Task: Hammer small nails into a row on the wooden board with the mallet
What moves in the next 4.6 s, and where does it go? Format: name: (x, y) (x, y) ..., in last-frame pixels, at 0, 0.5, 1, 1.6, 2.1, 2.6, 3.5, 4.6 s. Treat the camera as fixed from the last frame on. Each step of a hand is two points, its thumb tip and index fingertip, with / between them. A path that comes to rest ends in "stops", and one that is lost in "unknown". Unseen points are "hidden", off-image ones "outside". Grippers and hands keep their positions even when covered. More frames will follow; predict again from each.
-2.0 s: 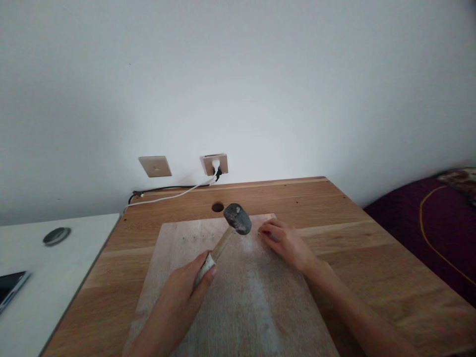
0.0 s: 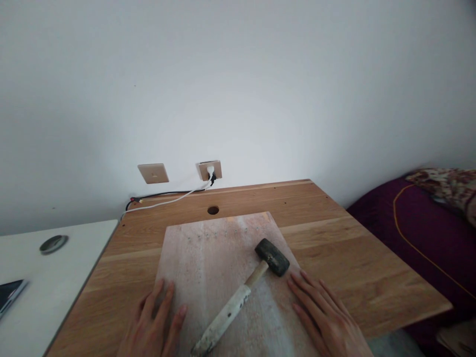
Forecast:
mallet with dark head and white handle: (248, 286) (342, 256) (331, 253) (255, 275) stops
pale wooden board: (228, 282) (318, 257) (307, 258) (239, 271) (237, 274) stops
bunch of small nails: (216, 234) (295, 216) (290, 215) (227, 229) (224, 227) (224, 228) (218, 229) (225, 244)
left hand: (178, 315)/(179, 290) (286, 303)/(285, 273) (283, 293)/(281, 273) (185, 264)/(188, 251) (197, 230)/(200, 232) (207, 231)/(213, 234) (214, 231)/(217, 230) (222, 226)/(229, 236)
right hand: (299, 308)/(287, 282) (380, 267)/(369, 252) (378, 265)/(367, 260) (296, 237)/(289, 240) (257, 220)/(253, 226) (244, 221)/(243, 228) (228, 226)/(223, 232) (235, 234)/(225, 236)

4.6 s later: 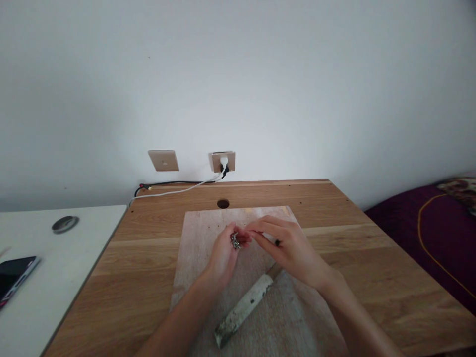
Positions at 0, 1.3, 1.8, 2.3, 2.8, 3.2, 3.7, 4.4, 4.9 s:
mallet with dark head and white handle: (266, 281) (216, 280) (131, 287) (163, 278) (240, 284) (246, 295) (294, 281) (315, 287) (308, 271)
pale wooden board: (245, 274) (199, 277) (140, 281) (162, 275) (224, 279) (225, 275) stops
bunch of small nails: (236, 241) (223, 251) (223, 251) (223, 251) (223, 251) (223, 251) (223, 251) hidden hidden
left hand: (234, 222)/(241, 233) (110, 293)/(115, 295) (32, 297)/(29, 306) (76, 290)/(79, 287) (152, 310)/(152, 290) (161, 283)/(166, 273) (197, 260)/(214, 255) (256, 224)/(261, 224) (255, 223)/(260, 224)
right hand: (251, 234)/(239, 235) (281, 282)/(278, 270) (204, 305)/(197, 288) (227, 297)/(225, 273) (291, 309)/(288, 287) (237, 287)/(240, 298) (295, 296)/(293, 258) (307, 291)/(298, 274) (299, 272)/(291, 260)

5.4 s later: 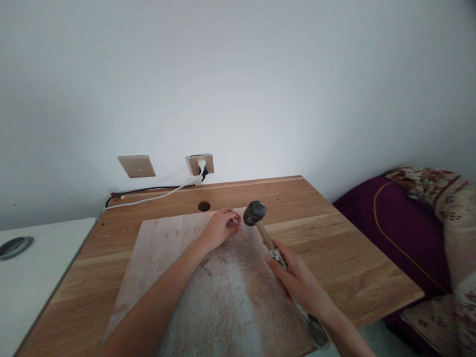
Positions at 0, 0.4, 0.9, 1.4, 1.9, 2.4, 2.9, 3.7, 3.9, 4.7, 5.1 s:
mallet with dark head and white handle: (274, 253) (268, 253) (272, 255) (274, 252) (262, 254) (259, 252) (259, 252) (256, 255) (257, 254) (250, 255) (243, 256)
small nail: hidden hidden (218, 242) (229, 222) (229, 222) (227, 224) (227, 223) hidden hidden hidden hidden
small nail: hidden hidden hidden hidden hidden hidden hidden hidden (202, 242) (218, 225) (215, 227)
left hand: (236, 225)/(240, 225) (234, 226)/(240, 213) (211, 246)/(214, 248) (224, 225)/(231, 224) (225, 225)/(230, 224) (226, 226)/(229, 218) (225, 227)/(231, 218) (196, 244)/(203, 242) (191, 249)/(195, 253) (216, 228)/(219, 226) (208, 229)/(214, 216)
right hand: (265, 254)/(262, 245) (261, 256)/(256, 244) (263, 257)/(258, 246) (265, 254)/(261, 245) (254, 255)/(250, 245) (251, 254)/(247, 247) (251, 254)/(246, 247) (249, 257)/(243, 250) (250, 258)/(246, 250) (242, 258)/(239, 247) (236, 259)/(231, 248)

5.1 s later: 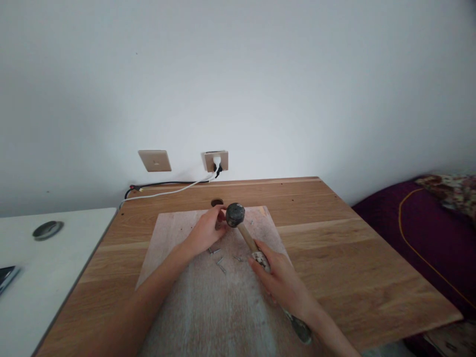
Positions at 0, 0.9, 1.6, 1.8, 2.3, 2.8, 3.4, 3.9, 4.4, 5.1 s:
mallet with dark head and white handle: (257, 255) (262, 255) (260, 256) (256, 256) (248, 256) (258, 252) (249, 252) (237, 255) (247, 248) (234, 254)
small nail: hidden hidden hidden hidden hidden hidden hidden hidden (220, 254) (202, 225)
left hand: (221, 226)/(228, 212) (211, 221)/(217, 221) (218, 225)/(222, 227) (217, 226)/(223, 216) (213, 239)/(216, 234) (205, 228)/(209, 231) (206, 227)/(213, 227) (206, 226)/(211, 214) (211, 254)/(216, 258) (196, 228)/(203, 226)
right hand: (250, 258)/(244, 246) (252, 257)/(249, 248) (249, 258)/(246, 249) (246, 260)/(242, 248) (240, 260)/(237, 247) (247, 254)/(245, 245) (239, 256)/(237, 242) (228, 259)/(224, 247) (234, 252)/(234, 241) (222, 248)/(227, 255)

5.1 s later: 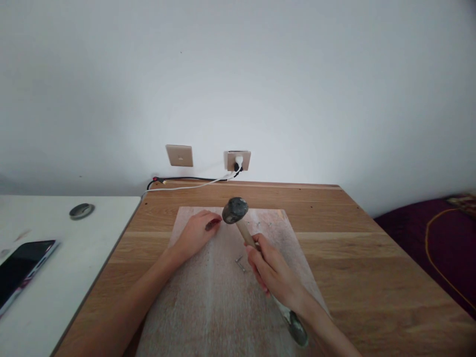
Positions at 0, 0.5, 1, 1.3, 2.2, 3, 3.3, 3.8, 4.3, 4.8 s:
mallet with dark head and white handle: (256, 253) (254, 251) (247, 251) (252, 252) (264, 249) (254, 249) (252, 250) (244, 250) (237, 248) (239, 249)
small nail: hidden hidden hidden hidden (226, 242) (212, 221) (211, 221) (212, 222) stops
left hand: (215, 224)/(222, 223) (216, 224)/(222, 224) (214, 225)/(221, 209) (214, 228)/(219, 221) (222, 241)/(223, 245) (209, 222)/(212, 224) (208, 223)/(212, 225) (210, 223)/(213, 219) (207, 225)/(211, 208) (208, 225)/(212, 210)
right hand: (245, 246)/(247, 254) (242, 245)/(241, 248) (237, 246)/(235, 248) (243, 244)/(240, 245) (253, 242)/(253, 248) (243, 244)/(241, 246) (241, 245)/(240, 248) (232, 246)/(232, 247) (226, 244)/(224, 244) (227, 244)/(225, 247)

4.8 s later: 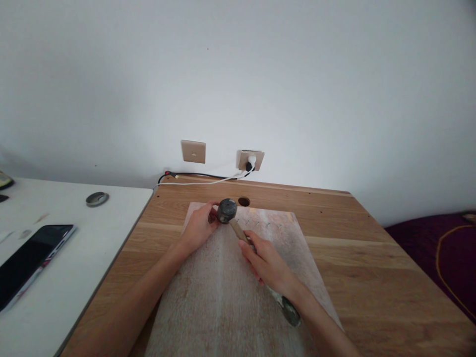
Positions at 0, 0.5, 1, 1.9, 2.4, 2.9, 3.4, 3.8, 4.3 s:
mallet with dark head and white handle: (249, 247) (248, 246) (270, 240) (254, 245) (239, 244) (238, 247) (291, 288) (281, 290) (269, 287)
small nail: hidden hidden (260, 264) (213, 218) (211, 220) (210, 221) (214, 220) hidden hidden
left hand: (217, 221)/(223, 207) (216, 222)/(222, 206) (246, 262)/(248, 265) (210, 219)/(215, 220) (209, 220)/(214, 206) (208, 221)/(211, 201) (212, 222)/(214, 205) (214, 219)/(213, 203) (234, 214)/(233, 203)
right hand: (238, 242)/(235, 244) (239, 242)/(236, 244) (261, 230)/(256, 230) (246, 239)/(244, 245) (231, 240)/(229, 244) (228, 243)/(226, 246) (280, 278)/(279, 259) (277, 275)/(272, 290) (267, 279)/(259, 273)

